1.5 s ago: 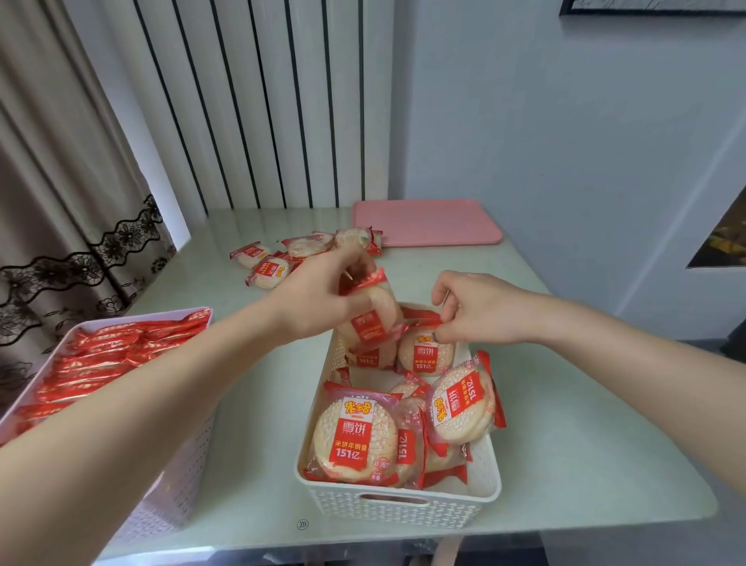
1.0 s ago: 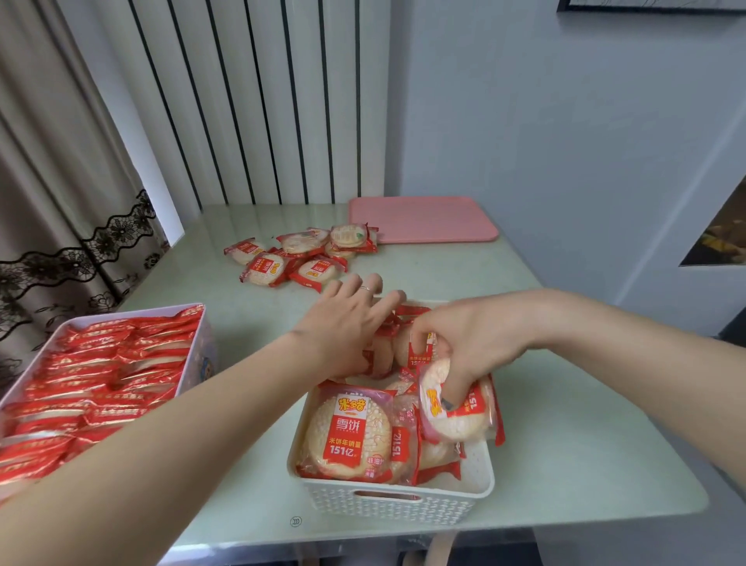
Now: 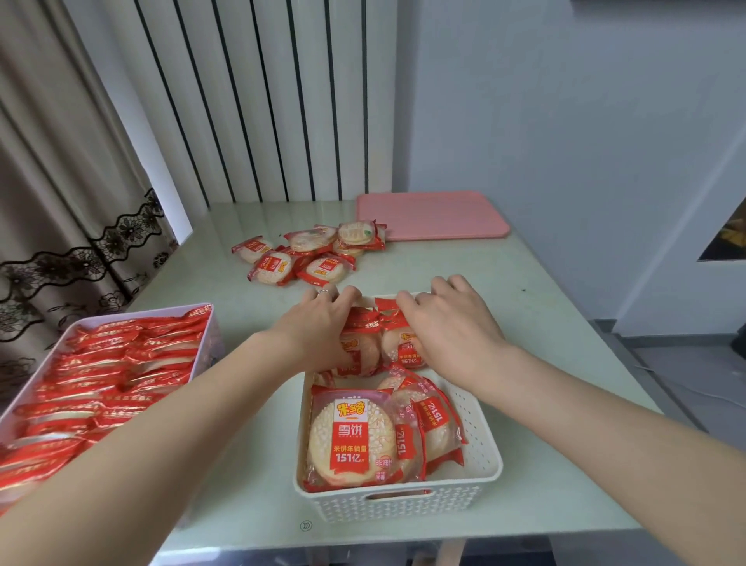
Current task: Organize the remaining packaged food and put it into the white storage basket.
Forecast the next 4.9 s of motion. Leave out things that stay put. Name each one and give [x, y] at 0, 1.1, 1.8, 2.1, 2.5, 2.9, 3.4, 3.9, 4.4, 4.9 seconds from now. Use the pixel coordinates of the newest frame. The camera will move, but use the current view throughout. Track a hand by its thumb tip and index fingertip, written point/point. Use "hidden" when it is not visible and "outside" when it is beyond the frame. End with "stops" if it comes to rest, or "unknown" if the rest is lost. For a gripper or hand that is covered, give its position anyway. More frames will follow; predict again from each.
red-edged rice cracker packet: [404, 344] [410, 326] hidden hidden hidden hidden hidden hidden hidden hidden
red-edged rice cracker packet: hidden hidden [424, 378] [415, 340] [396, 353] [398, 361] [396, 365] [400, 361] [404, 366] [404, 366]
red-edged rice cracker packet: hidden hidden hidden hidden hidden hidden hidden hidden [354, 356] [354, 372]
left hand: [352, 355]/[359, 296] [342, 343]/[334, 342] [348, 353]/[337, 342] [352, 371]/[373, 349] [350, 369]/[376, 353] [343, 366]/[354, 334] [336, 359]/[325, 332] [346, 362]/[362, 341] [358, 331]/[381, 325] [339, 370]/[386, 350]
right hand: [422, 332]/[411, 306] [391, 366]/[377, 371] [422, 345]/[412, 336] [435, 332]/[408, 276] [417, 343]/[360, 302] [416, 354]/[369, 325] [425, 371]/[401, 359] [430, 366]/[418, 345] [432, 351]/[403, 324] [431, 358]/[413, 339]

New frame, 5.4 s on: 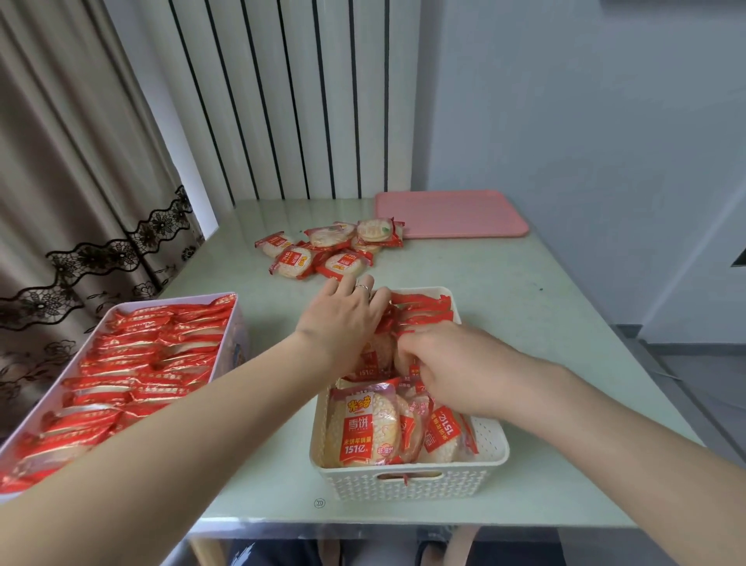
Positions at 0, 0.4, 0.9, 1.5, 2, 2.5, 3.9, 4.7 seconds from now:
red-edged rice cracker packet: [361, 427] [361, 427] [362, 429] [365, 350] [360, 362] [365, 370] [369, 377] [364, 382]
red-edged rice cracker packet: [408, 427] [408, 427] [408, 427] [381, 431] [408, 404] [423, 328] [418, 362] [418, 362]
red-edged rice cracker packet: [443, 428] [443, 428] [443, 428] [443, 428] [443, 428] [443, 428] [435, 434] [441, 333]
left hand: [355, 334]/[376, 290] [368, 331]/[375, 322] [366, 384]/[368, 365] [362, 338]/[363, 321] [388, 357]/[380, 314] [381, 354]/[376, 311] [367, 375]/[365, 304] [393, 363]/[374, 323]
right hand: [427, 363]/[406, 369] [424, 369]/[385, 383] [383, 403]/[366, 380] [388, 406]/[393, 359] [413, 406]/[396, 370] [442, 335]/[407, 284] [422, 387]/[421, 395] [455, 340]/[430, 310]

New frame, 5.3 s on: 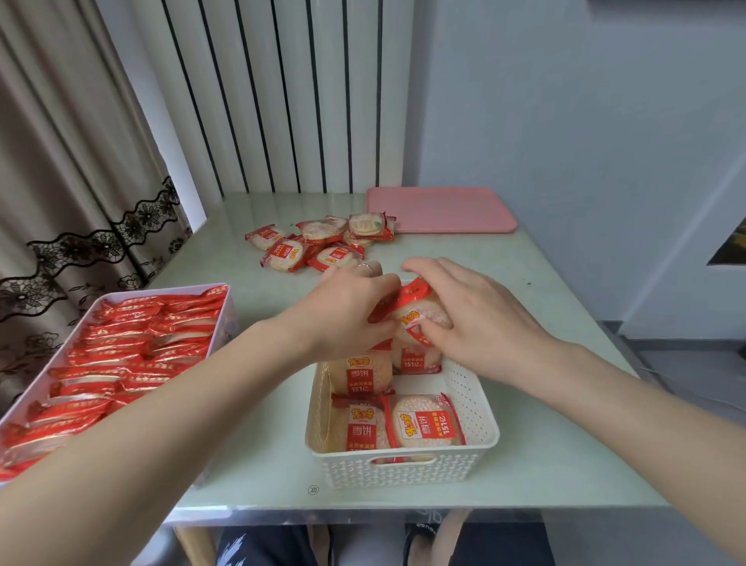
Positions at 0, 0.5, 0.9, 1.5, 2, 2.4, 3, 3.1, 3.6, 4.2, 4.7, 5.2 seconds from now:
red-edged rice cracker packet: [420, 315] [414, 360] [408, 364] hidden hidden hidden hidden hidden hidden hidden hidden hidden
red-edged rice cracker packet: [424, 424] [424, 424] [424, 424] [415, 410] [417, 365] [418, 369] [422, 374] stops
red-edged rice cracker packet: [359, 427] [359, 427] [359, 427] [362, 426] [370, 387] [365, 388] stops
red-edged rice cracker packet: [284, 253] [284, 253] [284, 253] [284, 253] [284, 253] [284, 253] [284, 253] [284, 253] [284, 253] [293, 255] [298, 256] [305, 277]
red-edged rice cracker packet: [321, 230] [321, 230] [321, 230] [321, 230] [321, 230] [321, 230] [321, 230] [321, 230] [321, 230] [321, 230] [321, 233] [332, 257]
red-edged rice cracker packet: [367, 224] [367, 224] [367, 224] [367, 224] [367, 224] [367, 224] [367, 224] [367, 224] [367, 224] [367, 224] [363, 227] [359, 243]
left hand: [402, 317]/[389, 306] [374, 378]/[383, 286] [364, 385]/[372, 342] [361, 422]/[380, 385] [360, 361]/[368, 337] [384, 381]/[371, 285] [369, 391]/[361, 287] [368, 393]/[356, 289] [367, 390]/[371, 284] [319, 223]/[277, 230] [332, 224]/[292, 226] [343, 254]/[307, 255]
right hand: [422, 318]/[402, 267] [433, 357]/[424, 331] [421, 363]/[411, 354] [413, 402]/[400, 384] [424, 345]/[412, 321] [403, 368]/[386, 289] [413, 387]/[392, 286] [417, 387]/[395, 287] [405, 385]/[393, 281] [367, 226]/[391, 220] [353, 205]/[376, 209] [344, 237]/[367, 217]

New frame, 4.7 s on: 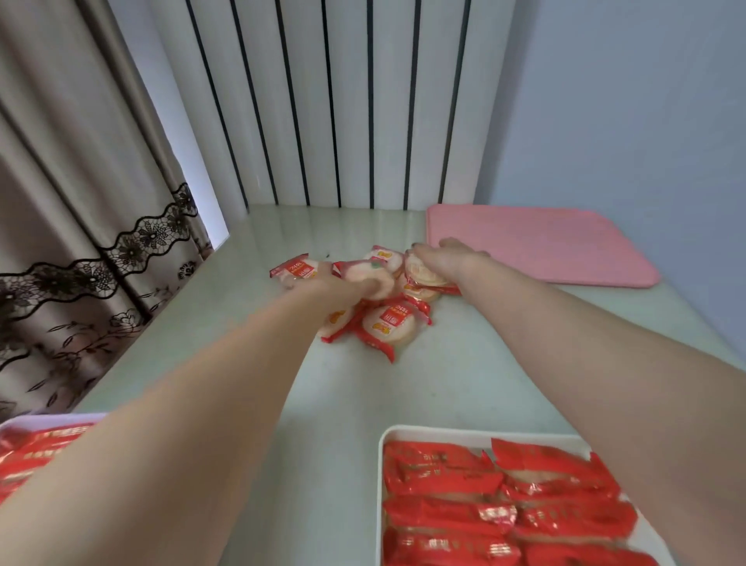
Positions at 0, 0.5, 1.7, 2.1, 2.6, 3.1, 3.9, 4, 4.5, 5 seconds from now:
red-edged rice cracker packet: [335, 320] [342, 356] [339, 378] hidden hidden hidden hidden hidden hidden hidden
red-edged rice cracker packet: [368, 280] [382, 319] [374, 269] outside outside outside outside outside outside outside
red-edged rice cracker packet: [427, 270] [422, 296] [518, 328] hidden hidden hidden hidden hidden hidden hidden
left hand: [386, 273]/[328, 265] [401, 323]/[346, 310] [396, 268]/[390, 281] outside outside outside outside outside outside outside
right hand: [417, 242]/[445, 244] [402, 290]/[434, 256] [485, 301]/[495, 285] outside outside outside outside outside outside outside

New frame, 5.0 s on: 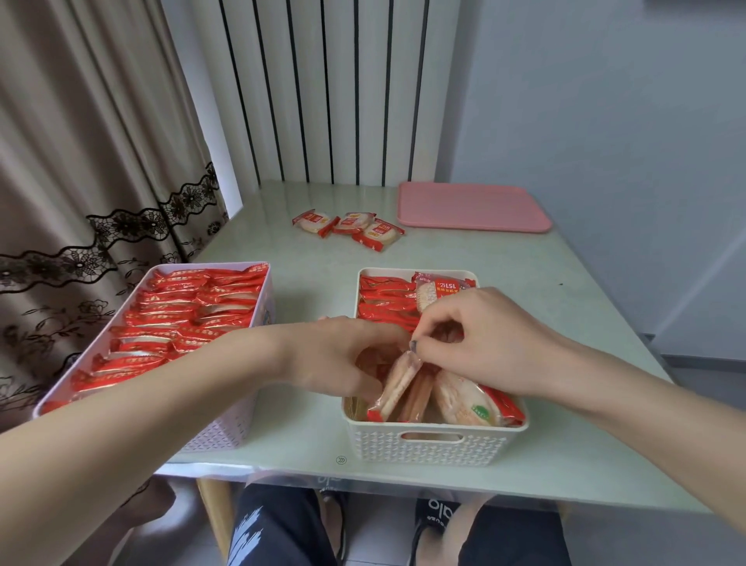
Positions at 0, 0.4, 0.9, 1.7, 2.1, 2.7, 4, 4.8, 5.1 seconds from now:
red-edged rice cracker packet: [396, 383] [408, 378] [404, 332] [381, 322] [385, 323] hidden hidden hidden hidden
red-edged rice cracker packet: [416, 398] [416, 398] [416, 398] [402, 402] [406, 402] [411, 375] [395, 396] [385, 406] hidden
red-edged rice cracker packet: [471, 400] [471, 400] [471, 400] [471, 400] [471, 400] [471, 400] [456, 397] [428, 376] [411, 375]
left hand: [382, 391]/[418, 360] [404, 373]/[401, 335] [394, 367]/[384, 315] [375, 328]/[376, 303] [382, 337]/[394, 308] [399, 354]/[407, 336] [399, 381]/[424, 352] [430, 383]/[427, 347] [403, 362]/[412, 337]
right hand: [417, 343]/[413, 358] [432, 328]/[419, 326] [424, 306]/[417, 298] [419, 384]/[379, 393] [422, 392]/[410, 404] [439, 373]/[414, 355] [444, 388]/[444, 363] [430, 315]/[422, 338] [450, 335]/[441, 316]

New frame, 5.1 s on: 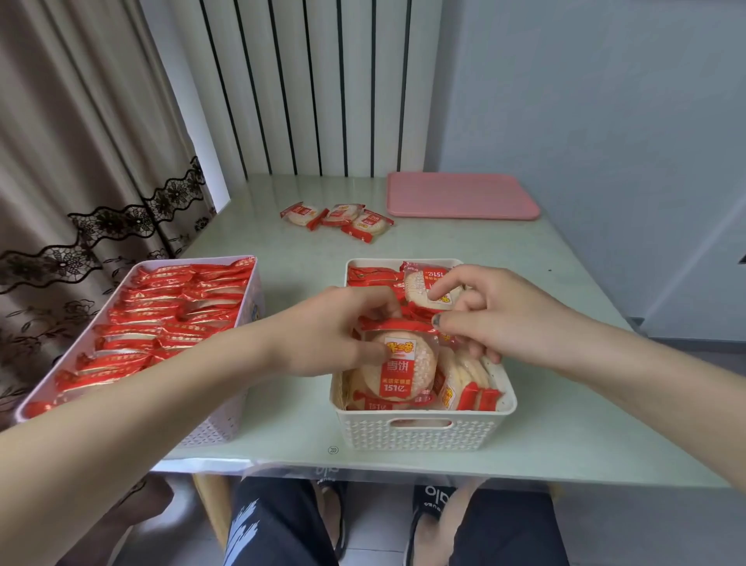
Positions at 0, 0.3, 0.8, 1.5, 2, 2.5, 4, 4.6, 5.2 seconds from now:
red-edged rice cracker packet: [399, 363] [383, 376] [396, 388] [378, 392] hidden hidden hidden hidden hidden
red-edged rice cracker packet: [460, 380] [448, 380] [447, 386] [431, 360] [410, 391] [386, 394] [377, 396] stops
red-edged rice cracker packet: [483, 387] [483, 387] [483, 387] [483, 387] [483, 387] hidden [467, 383] [486, 299] [472, 349]
left hand: [391, 351]/[399, 326] [370, 372]/[374, 349] [406, 390]/[405, 327] [370, 397]/[378, 327] [401, 393]/[388, 364] [368, 397]/[368, 384] [417, 397]/[411, 381] [461, 326]/[436, 306] [454, 323]/[447, 318]
right hand: [436, 322]/[428, 304] [437, 346]/[427, 342] [427, 378]/[421, 359] [449, 340]/[427, 325] [437, 346]/[422, 352] [410, 393]/[411, 411] [453, 393]/[449, 365] [479, 322]/[466, 272] [448, 290]/[419, 256]

